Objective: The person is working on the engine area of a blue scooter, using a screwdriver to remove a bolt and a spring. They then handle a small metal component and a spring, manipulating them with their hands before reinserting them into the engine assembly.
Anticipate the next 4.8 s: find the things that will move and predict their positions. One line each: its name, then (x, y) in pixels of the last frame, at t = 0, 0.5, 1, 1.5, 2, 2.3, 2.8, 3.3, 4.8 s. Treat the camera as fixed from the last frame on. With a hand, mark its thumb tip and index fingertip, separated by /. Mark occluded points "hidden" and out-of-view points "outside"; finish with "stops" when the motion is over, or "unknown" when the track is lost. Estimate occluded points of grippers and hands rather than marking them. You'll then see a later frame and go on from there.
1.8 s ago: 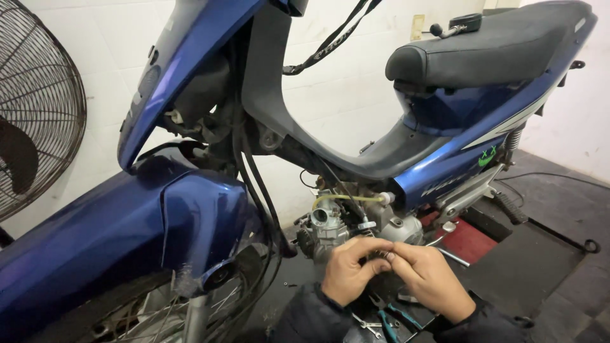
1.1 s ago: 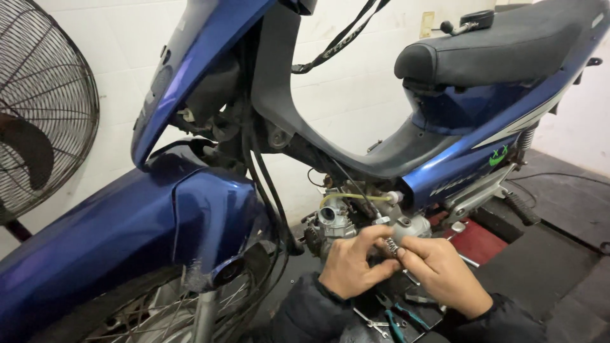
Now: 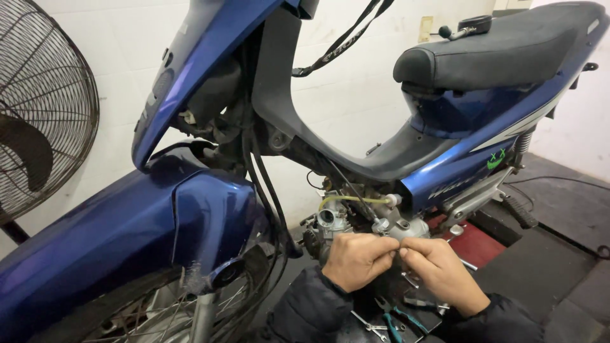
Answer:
dark cylindrical throttle slide with needle: hidden hidden (396, 272) (402, 275) (422, 260) (411, 253) (417, 257) (429, 240) (400, 247)
left hand: (393, 254)/(394, 245) (378, 231)/(386, 234) (379, 233)/(387, 238) (383, 241)/(392, 243) (390, 245)/(393, 244) (389, 251)/(391, 244) (386, 247)/(387, 238) (380, 237)/(387, 231) (380, 240)/(387, 233)
right hand: (403, 252)/(402, 265) (391, 268)/(393, 260) (380, 271)/(385, 257) (396, 282)/(403, 262) (406, 269)/(409, 256) (396, 248)/(405, 244) (403, 259)/(406, 253) (410, 245)/(408, 247) (403, 262)/(393, 243)

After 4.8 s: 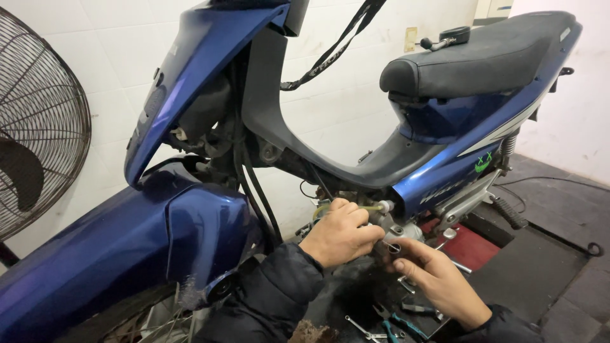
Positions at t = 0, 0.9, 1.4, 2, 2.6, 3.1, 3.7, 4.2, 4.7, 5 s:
dark cylindrical throttle slide with needle: (392, 250) (387, 251) (389, 252) (391, 249) (393, 251) (391, 260) (368, 267) hidden hidden hidden
metal coil spring: hidden hidden hidden hidden hidden (375, 253) (358, 262) (348, 258) (343, 259) (340, 259)
throttle cable with silver cap: hidden hidden hidden hidden hidden (365, 240) (349, 245) (344, 241) (340, 244) (338, 243)
left hand: (372, 243)/(377, 237) (372, 245)/(378, 238) (372, 244)/(378, 237) (376, 246)/(381, 239) (380, 258)/(374, 242) (367, 265)/(354, 252) (368, 269)/(369, 259) (354, 262)/(360, 258) (346, 264)/(350, 256) (346, 268)/(348, 261)
right hand: (395, 264)/(385, 246) (398, 260)/(393, 245) (401, 260)/(394, 244) (399, 254)/(400, 248) (395, 255)/(396, 248) (396, 259)/(396, 254) (371, 268)/(371, 260) (359, 270)/(363, 264) (354, 276)/(355, 266) (352, 276)/(351, 265)

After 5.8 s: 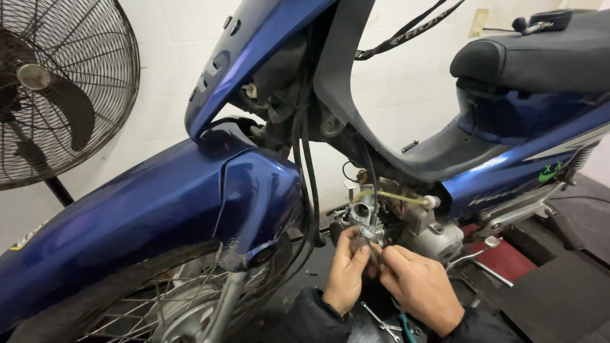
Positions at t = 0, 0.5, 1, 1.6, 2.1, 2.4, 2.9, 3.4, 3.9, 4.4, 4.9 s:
silver carburetor body: (363, 212) (363, 212) (363, 212) (363, 212) (363, 212) (363, 212) (380, 222) (386, 206) (372, 216) (376, 208) (377, 206)
dark cylindrical throttle slide with needle: (375, 259) (377, 260) (395, 267) (357, 225) (367, 215) (372, 209) (381, 200) (396, 232) (400, 235) (420, 205) (408, 200)
metal coil spring: (363, 240) (372, 241) (397, 252) (373, 231) (344, 190) (347, 184) (398, 200) (412, 224) (418, 224) (439, 204) (424, 199)
throttle cable with silver cap: (374, 232) (374, 226) (396, 238) (388, 231) (352, 201) (351, 195) (414, 205) (415, 214) (421, 212) (441, 196) (432, 197)
left hand: (367, 246)/(367, 231) (371, 248)/(378, 236) (402, 273)/(407, 278) (366, 240)/(368, 220) (352, 187)/(351, 176) (358, 187)/(359, 180) (393, 202)/(392, 186) (405, 236)/(405, 218) (386, 229)/(353, 191) (377, 215)/(371, 184) (375, 217)/(374, 188)
right hand: (384, 270)/(391, 264) (432, 263)/(438, 258) (402, 255)/(393, 251) (432, 307)/(424, 299) (410, 319)/(407, 309) (382, 259)/(386, 235) (379, 249)/(374, 232) (401, 231)/(394, 226) (418, 228)/(408, 219) (430, 208)/(430, 197) (420, 200)/(422, 193)

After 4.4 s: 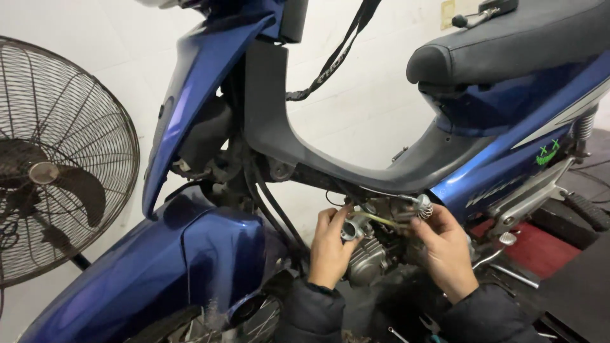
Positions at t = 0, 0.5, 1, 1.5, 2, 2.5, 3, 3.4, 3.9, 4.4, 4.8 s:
dark cylindrical throttle slide with needle: (404, 215) (392, 212) (385, 211) (382, 208) (380, 207) (384, 213) (384, 212) (383, 211) (384, 214) hidden hidden
metal coil spring: (423, 212) (408, 208) (399, 208) (396, 207) hidden hidden hidden hidden hidden hidden hidden
throttle cable with silver cap: (423, 203) (416, 205) (409, 207) (407, 206) (406, 200) (407, 215) (408, 215) (405, 213) stops
left hand: (359, 235)/(347, 204) (357, 237)/(350, 209) (356, 238)/(352, 210) (355, 235)/(351, 209) (357, 236)/(352, 210) stops
right hand: (414, 218)/(413, 205) (404, 211)/(406, 202) (397, 212)/(395, 202) (390, 210)/(392, 200) (387, 206)/(389, 209) (390, 223)/(384, 202) (388, 218)/(388, 203) (398, 225)/(391, 199) (392, 223)/(388, 206) (391, 221)/(387, 205) (399, 223)/(386, 205)

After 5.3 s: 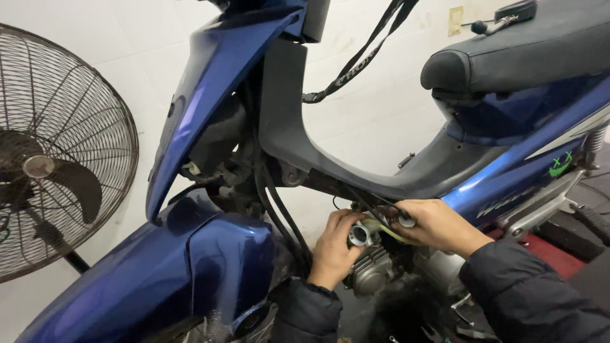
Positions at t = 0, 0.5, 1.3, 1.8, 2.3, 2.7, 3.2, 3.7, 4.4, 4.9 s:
throttle cable with silver cap: (406, 220) (405, 222) (419, 222) (423, 224) (420, 225) (421, 224) (417, 228) (419, 224) (414, 225) (411, 226)

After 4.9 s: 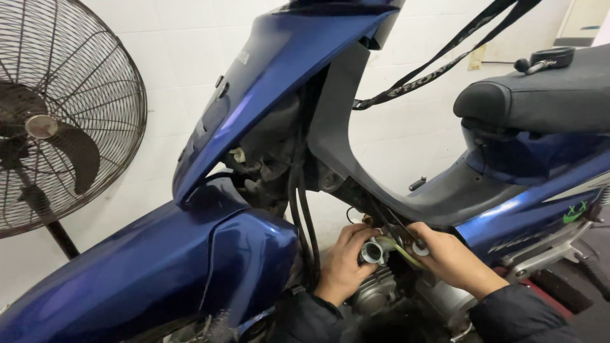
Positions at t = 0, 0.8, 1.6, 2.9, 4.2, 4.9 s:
throttle cable with silver cap: (420, 248) (414, 239) (405, 237) (401, 241) (394, 234) (392, 232)
right hand: (408, 252)/(406, 231) (412, 249)/(415, 233) (412, 247)/(414, 231) (408, 251)/(402, 234) (399, 231)/(409, 241) (401, 231)/(409, 254)

